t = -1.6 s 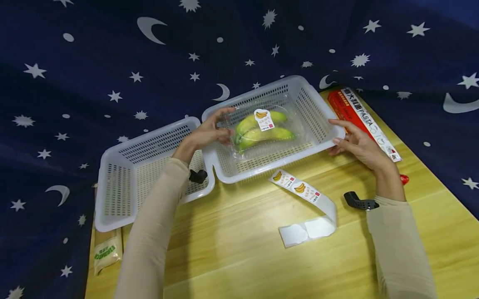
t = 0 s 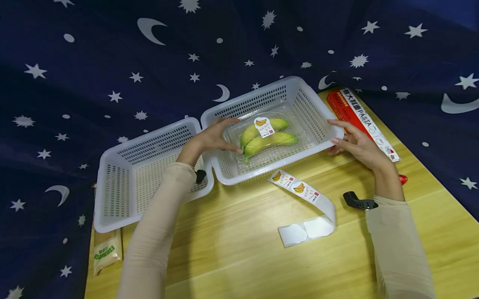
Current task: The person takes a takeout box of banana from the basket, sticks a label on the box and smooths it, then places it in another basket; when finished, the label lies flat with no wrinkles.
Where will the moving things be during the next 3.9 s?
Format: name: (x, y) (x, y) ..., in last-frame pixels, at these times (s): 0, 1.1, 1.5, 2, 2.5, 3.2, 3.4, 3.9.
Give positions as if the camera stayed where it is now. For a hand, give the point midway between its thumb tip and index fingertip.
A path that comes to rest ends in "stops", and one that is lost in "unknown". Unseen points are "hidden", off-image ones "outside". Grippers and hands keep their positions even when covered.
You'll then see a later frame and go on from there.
left hand: (245, 134) (243, 134) (243, 132) (243, 133) (233, 133) (182, 191) (180, 209) (181, 230)

